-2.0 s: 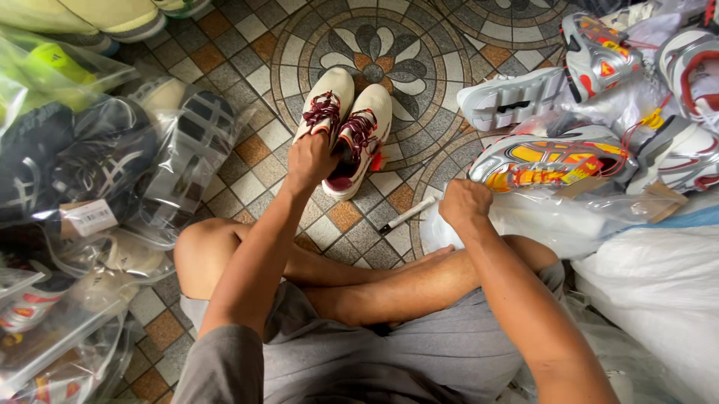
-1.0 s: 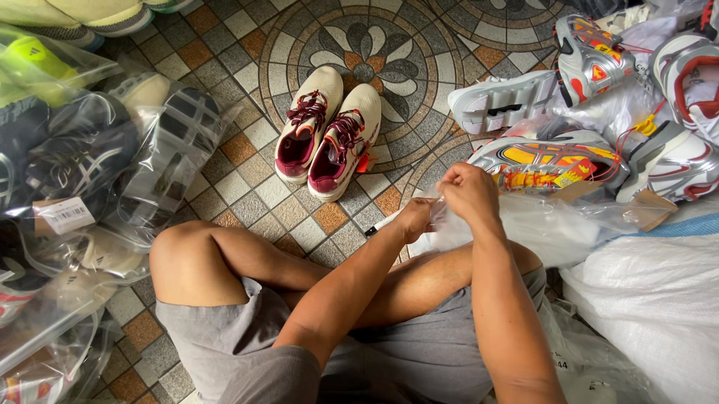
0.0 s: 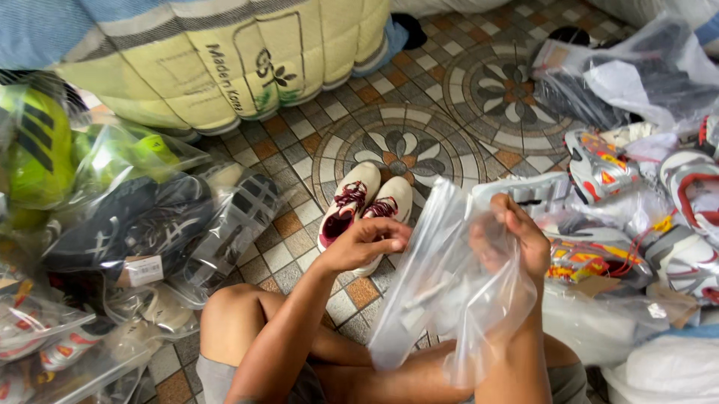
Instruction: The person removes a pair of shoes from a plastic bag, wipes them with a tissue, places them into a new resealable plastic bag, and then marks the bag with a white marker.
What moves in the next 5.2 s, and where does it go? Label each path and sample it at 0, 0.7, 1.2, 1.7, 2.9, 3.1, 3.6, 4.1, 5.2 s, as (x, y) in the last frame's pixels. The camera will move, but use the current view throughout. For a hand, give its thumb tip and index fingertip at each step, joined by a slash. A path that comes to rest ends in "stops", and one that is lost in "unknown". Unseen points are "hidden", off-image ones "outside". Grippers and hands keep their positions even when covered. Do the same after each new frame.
clear resealable plastic bag: (455, 281) (436, 272) (389, 266) (373, 304) (329, 180) (343, 220) (363, 230) (366, 233) (383, 212)
left hand: (405, 252)/(416, 239) (385, 266)/(406, 240) (272, 207)/(274, 204) (351, 261)/(331, 254) (407, 208)/(405, 214) (421, 228)/(417, 227) (422, 228)/(408, 230) (416, 232)/(406, 241) (388, 252)/(397, 228)
right hand: (510, 218)/(504, 223) (471, 212)/(467, 223) (416, 205)/(393, 212) (372, 248)/(366, 240) (403, 233)/(400, 229) (400, 237)/(412, 233) (414, 233)/(405, 236) (419, 232)/(411, 239) (442, 222)/(438, 217)

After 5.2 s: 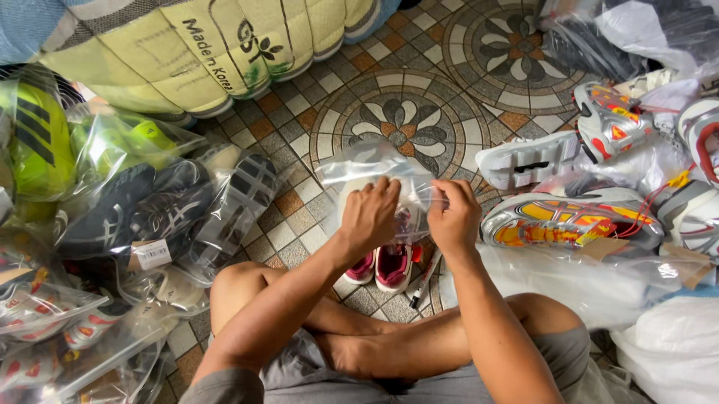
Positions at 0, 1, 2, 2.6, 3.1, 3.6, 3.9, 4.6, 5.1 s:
pair of cream and maroon sneakers: (380, 241) (380, 241) (380, 241) (380, 241) (380, 241) (374, 252) (370, 247) (368, 190) (389, 83)
clear resealable plastic bag: (376, 185) (371, 156) (389, 128) (381, 151) (381, 157) (381, 185) (373, 199) (374, 192) (388, 85)
left hand: (384, 225)/(392, 200) (320, 157)/(308, 181) (340, 174)/(342, 174) (343, 194)/(343, 195) (345, 200)/(343, 198) (331, 223)/(325, 229) (334, 260)/(328, 259) (307, 203)/(292, 227) (297, 106)/(287, 132)
right hand: (437, 192)/(432, 187) (429, 197)/(446, 193) (421, 176)/(432, 180) (421, 208)/(428, 209) (422, 221)/(420, 211) (422, 253)/(428, 241) (407, 253)/(409, 249) (451, 204)/(460, 217) (497, 92)/(494, 65)

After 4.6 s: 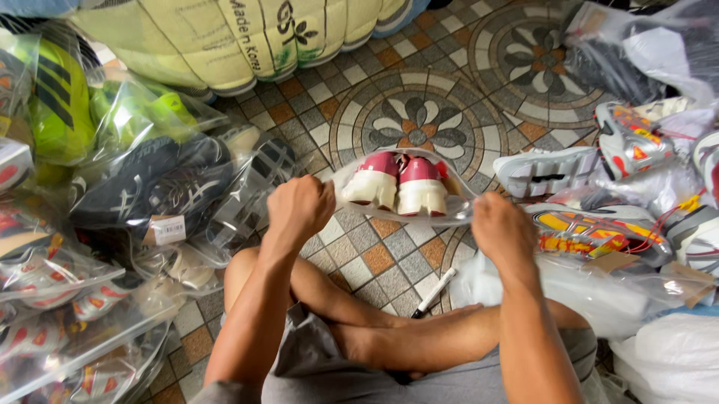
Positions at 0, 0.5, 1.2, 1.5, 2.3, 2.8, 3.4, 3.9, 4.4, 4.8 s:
pair of cream and maroon sneakers: (395, 185) (438, 80) (399, 160) (400, 166) (408, 158) stops
clear resealable plastic bag: (400, 187) (436, 83) (399, 174) (401, 175) (403, 168) (407, 172) (402, 171) (405, 167) stops
left hand: (333, 192)/(315, 214) (341, 94)/(324, 119) (335, 203)/(345, 208) (353, 204)/(356, 210) (347, 207)/(346, 216) (343, 214)/(345, 222) (347, 216)/(346, 220) (347, 207)/(345, 211) (357, 211)/(353, 219) (357, 207)/(354, 216)
right hand: (475, 206)/(480, 220) (546, 101)/(545, 74) (441, 230)/(445, 235) (450, 230)/(448, 233) (451, 240)/(443, 242) unknown

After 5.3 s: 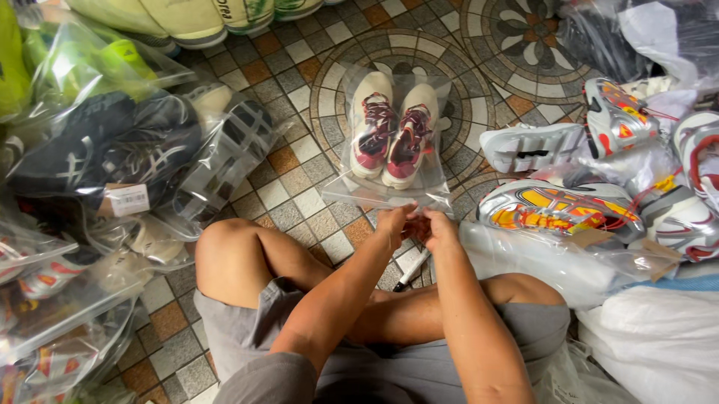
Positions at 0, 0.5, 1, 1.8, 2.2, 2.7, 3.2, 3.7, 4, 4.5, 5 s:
clear resealable plastic bag: (390, 141) (392, 140) (392, 140) (392, 140) (390, 140) (394, 144) (400, 140) (401, 137) (406, 137) (400, 140) (387, 139)
left hand: (424, 199)/(415, 209) (419, 199)/(418, 208) (414, 194)/(412, 203) (416, 195)/(408, 205) (409, 193)/(405, 204) (403, 192)/(399, 202) (398, 198)/(395, 207) (396, 198)/(395, 208) (392, 198)/(395, 209) (354, 193)/(358, 198) (383, 190)/(383, 201)
right hand: (421, 200)/(422, 212) (420, 199)/(421, 211) (418, 198)/(418, 210) (415, 196)/(416, 208) (414, 195)/(415, 208) (414, 195)/(415, 207) (415, 196)/(414, 207) (407, 194)/(408, 204) (391, 199)/(393, 208) (433, 186)/(433, 198) (421, 194)/(423, 205)

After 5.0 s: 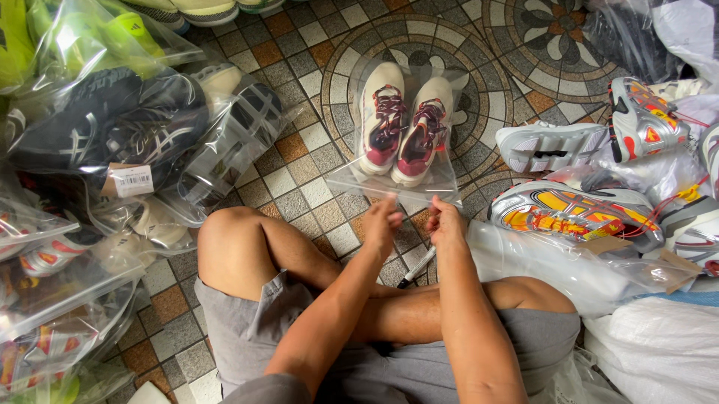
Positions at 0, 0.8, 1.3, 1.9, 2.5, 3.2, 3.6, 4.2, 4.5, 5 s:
pair of cream and maroon sneakers: (403, 125) (401, 127) (402, 129) (400, 148) (394, 203) (392, 200) (379, 185) (368, 188) stops
clear resealable plastic bag: (400, 135) (397, 139) (400, 139) (411, 151) (398, 190) (398, 189) (395, 179) (386, 181) stops
white marker with black cap: (419, 266) (419, 266) (419, 266) (419, 266) (419, 266) (421, 270) (428, 241) (425, 229) (411, 208) (412, 237)
left hand: (393, 188)/(391, 199) (362, 181)/(362, 193) (332, 179)/(334, 192) (321, 153)/(327, 169) (392, 167)/(379, 134) (422, 267)/(440, 234) (385, 265)/(393, 256) (401, 237)/(399, 228) (376, 201)/(379, 207) (380, 208)/(369, 234)
right hand: (431, 194)/(432, 205) (449, 191)/(452, 202) (456, 193)/(459, 206) (512, 180)/(508, 192) (424, 179)/(440, 154) (429, 268)/(431, 257) (440, 256)/(443, 248) (430, 242)/(426, 231) (420, 220)/(408, 201) (385, 234)/(385, 224)

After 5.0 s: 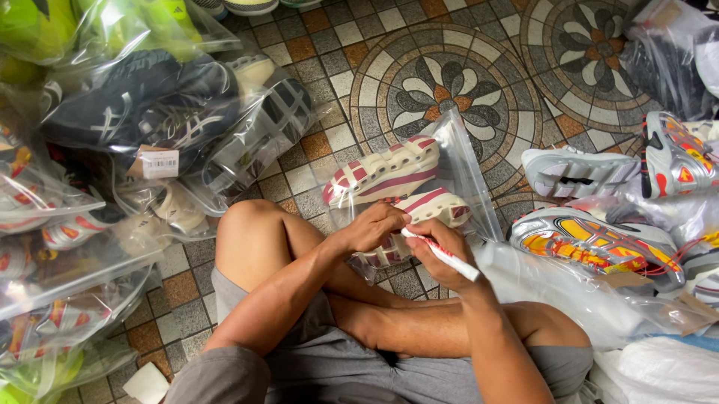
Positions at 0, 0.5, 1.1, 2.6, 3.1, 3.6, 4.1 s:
white marker with black cap: (443, 255) (437, 207) (435, 199) (461, 200) (441, 222) (433, 226) (494, 168)
left hand: (405, 219)/(392, 243) (411, 267)/(405, 260) (399, 239)/(375, 199) (397, 217)/(384, 202) (392, 214)/(391, 210) (393, 227)/(391, 222) (410, 277)/(411, 266)
right hand: (410, 246)/(410, 236) (416, 205)/(419, 191) (413, 208)/(411, 197) (431, 199)/(431, 193) (407, 217)/(408, 209) (399, 225)/(400, 219) (470, 181)/(481, 185)

